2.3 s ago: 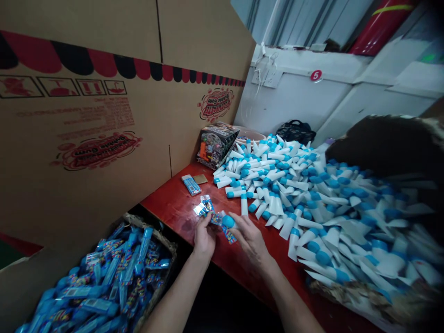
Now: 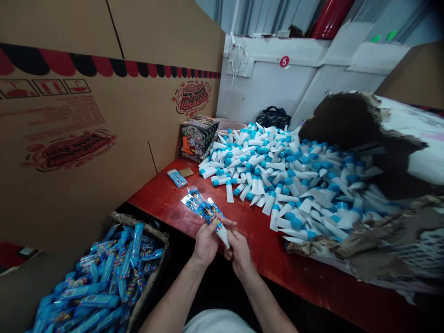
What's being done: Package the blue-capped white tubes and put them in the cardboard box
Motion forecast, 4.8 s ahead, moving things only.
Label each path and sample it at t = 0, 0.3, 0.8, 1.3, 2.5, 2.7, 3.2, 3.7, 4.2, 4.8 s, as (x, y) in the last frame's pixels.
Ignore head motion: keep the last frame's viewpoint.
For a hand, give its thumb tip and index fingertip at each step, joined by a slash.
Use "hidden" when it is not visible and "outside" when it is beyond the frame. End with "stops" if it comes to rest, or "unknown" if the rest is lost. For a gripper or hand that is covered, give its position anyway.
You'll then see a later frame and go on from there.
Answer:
white tube with blue cap: (221, 232) (216, 229) (211, 224) (202, 218) hidden hidden hidden hidden hidden hidden
blue printed plastic sleeve: (214, 220) (209, 219) (211, 222) (202, 218) hidden hidden hidden hidden hidden hidden
blue printed plastic sleeve: (214, 206) (214, 206) (214, 206) (214, 206) (214, 210) (215, 209) (219, 216) (224, 215) (219, 204) (195, 202)
left hand: (219, 220)/(225, 219) (211, 216)/(218, 217) (211, 222)/(222, 223) (207, 225)/(216, 225) (193, 231)/(194, 226) (196, 232)/(196, 227) (220, 214)/(218, 214) (221, 212)/(221, 213) (223, 207)/(223, 210) (196, 200)/(198, 204)
right hand: (225, 228)/(224, 237) (225, 235)/(219, 238) (216, 241)/(216, 245) (210, 236)/(210, 245) (217, 214)/(221, 212) (220, 212)/(221, 211) (224, 220)/(223, 217) (229, 216)/(227, 219) (225, 211)/(229, 220) (229, 192)/(225, 191)

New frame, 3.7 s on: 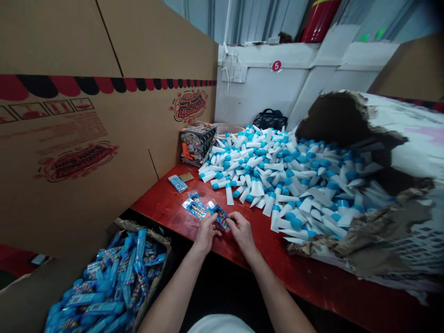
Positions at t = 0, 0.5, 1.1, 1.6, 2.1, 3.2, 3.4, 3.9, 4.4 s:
white tube with blue cap: (229, 193) (229, 193) (226, 188) (228, 199) (230, 214) (226, 224) (220, 221) (213, 224) (210, 226)
blue printed plastic sleeve: (219, 216) (215, 207) (192, 206) (190, 207) (207, 216) (208, 212) (206, 211) (202, 217) (205, 226)
left hand: (219, 215)/(219, 216) (221, 210)/(221, 212) (195, 204)/(197, 208) (195, 208)/(197, 210) (209, 213)/(211, 215) (217, 216)/(224, 216) (215, 214)/(224, 216) (205, 213)/(208, 212) (211, 221)/(212, 220)
right hand: (227, 219)/(226, 222) (223, 214)/(228, 223) (227, 195)/(224, 194) (224, 201)/(226, 198) (228, 215)/(233, 209) (225, 228)/(224, 225) (224, 225)/(222, 226) (221, 232)/(222, 240) (214, 237)/(216, 246)

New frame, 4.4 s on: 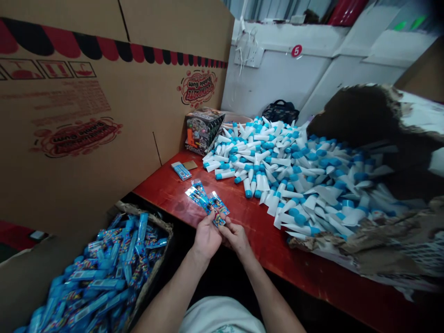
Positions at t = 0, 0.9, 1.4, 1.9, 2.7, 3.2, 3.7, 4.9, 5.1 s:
white tube with blue cap: (215, 216) (144, 226) hidden hidden hidden hidden hidden hidden hidden
white tube with blue cap: (248, 188) (248, 188) (248, 188) (248, 188) (248, 188) (248, 188) (241, 196) (240, 219) (238, 227)
blue printed plastic sleeve: (215, 216) (146, 226) hidden hidden hidden hidden hidden hidden hidden
blue printed plastic sleeve: (220, 204) (220, 204) (221, 207) (228, 210) (224, 202) (219, 201) (207, 200) (209, 209) (215, 210)
left hand: (216, 210)/(218, 210) (149, 222)/(154, 219) (211, 211)/(212, 206) (227, 207)/(230, 210) (224, 195)/(224, 204) (219, 194)/(219, 200) (204, 190)/(205, 198) (207, 198)/(208, 200) (212, 200)/(214, 206)
right hand: (219, 226)/(219, 235) (223, 209)/(228, 209) (229, 209)/(229, 214) (238, 213)/(236, 217) (228, 200)/(230, 210) (223, 201)/(224, 213) (231, 191)/(231, 197) (237, 223)/(236, 210) (239, 234)/(237, 218)

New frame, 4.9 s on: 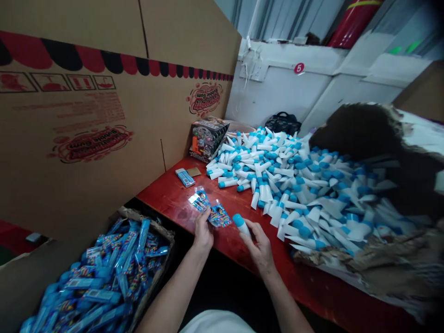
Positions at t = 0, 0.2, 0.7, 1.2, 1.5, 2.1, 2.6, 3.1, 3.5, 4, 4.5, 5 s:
white tube with blue cap: (244, 229) (242, 238) (241, 239) (241, 237) (242, 238) (240, 238) (237, 237) (234, 228) (235, 233) (231, 236) (227, 235) (225, 227)
blue printed plastic sleeve: (214, 217) (220, 219) (226, 221) (226, 220) (226, 220) (226, 220) (226, 217) (226, 215) (228, 218) (226, 221) (228, 232) (226, 224)
left hand: (212, 207)/(213, 209) (217, 209)/(219, 215) (223, 211)/(223, 216) (221, 211)/(222, 215) (220, 211)/(221, 212) (220, 211)/(221, 211) (231, 221)/(232, 222) (233, 222)/(239, 226) (236, 227)/(242, 225) (228, 222)/(234, 224) (230, 227)/(236, 230) (230, 228)/(240, 231)
right hand: (243, 233)/(241, 221) (244, 245)/(243, 229) (249, 246)/(245, 230) (249, 244)/(243, 230) (246, 244)/(243, 230) (246, 246)/(243, 230) (243, 243)/(240, 229) (239, 236)/(238, 220) (240, 240)/(238, 230) (239, 247)/(239, 254) (238, 246)/(239, 257) (229, 236)/(233, 252)

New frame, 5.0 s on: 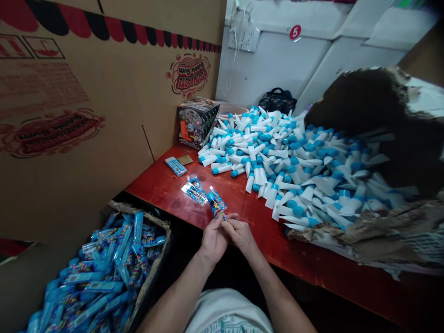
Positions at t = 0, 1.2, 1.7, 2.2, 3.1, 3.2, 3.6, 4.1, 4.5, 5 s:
white tube with blue cap: (220, 213) (210, 220) (202, 217) (131, 227) hidden hidden hidden hidden hidden hidden
blue printed plastic sleeve: (219, 211) (210, 220) (202, 217) (131, 227) hidden hidden hidden hidden hidden hidden
blue printed plastic sleeve: (219, 200) (219, 200) (219, 200) (219, 200) (220, 200) (221, 199) (229, 206) (231, 204) (227, 200) (212, 192)
left hand: (224, 215)/(233, 216) (205, 208)/(210, 209) (201, 211)/(203, 213) (142, 231)/(128, 222) (205, 213)/(204, 206) (208, 211)/(206, 204) (231, 202)/(226, 202) (231, 198)/(231, 203) (226, 192)/(225, 198) (209, 187)/(210, 196)
right hand: (223, 222)/(228, 236) (220, 231)/(221, 240) (210, 231)/(212, 241) (221, 201)/(222, 202) (224, 201)/(224, 201) (225, 201)/(225, 203) (231, 207)/(231, 207) (233, 200)/(233, 209) (230, 193)/(228, 207) (239, 188)/(239, 188)

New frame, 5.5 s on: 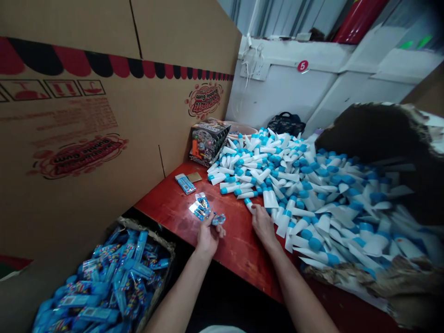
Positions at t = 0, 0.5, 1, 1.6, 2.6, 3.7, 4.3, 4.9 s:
white tube with blue cap: (251, 207) (253, 240) (258, 251) (247, 243) (228, 240) hidden hidden hidden
blue printed plastic sleeve: (218, 220) (230, 228) (239, 235) (236, 226) (230, 243) hidden hidden hidden
blue printed plastic sleeve: (203, 204) (203, 204) (203, 204) (203, 204) (203, 204) (203, 204) (203, 209) (223, 222)
left hand: (215, 212)/(215, 221) (225, 216)/(224, 223) (232, 220)/(229, 220) (241, 228)/(252, 235) (227, 230)/(231, 230) (176, 244)/(172, 232) (201, 238)/(200, 230) (233, 227)/(229, 226)
right hand: (254, 214)/(250, 207) (260, 251)/(258, 240) (267, 263)/(260, 253) (248, 246)/(248, 241) (236, 258)/(240, 266) (208, 217)/(212, 215) (212, 220)/(213, 218) (238, 236)/(236, 230)

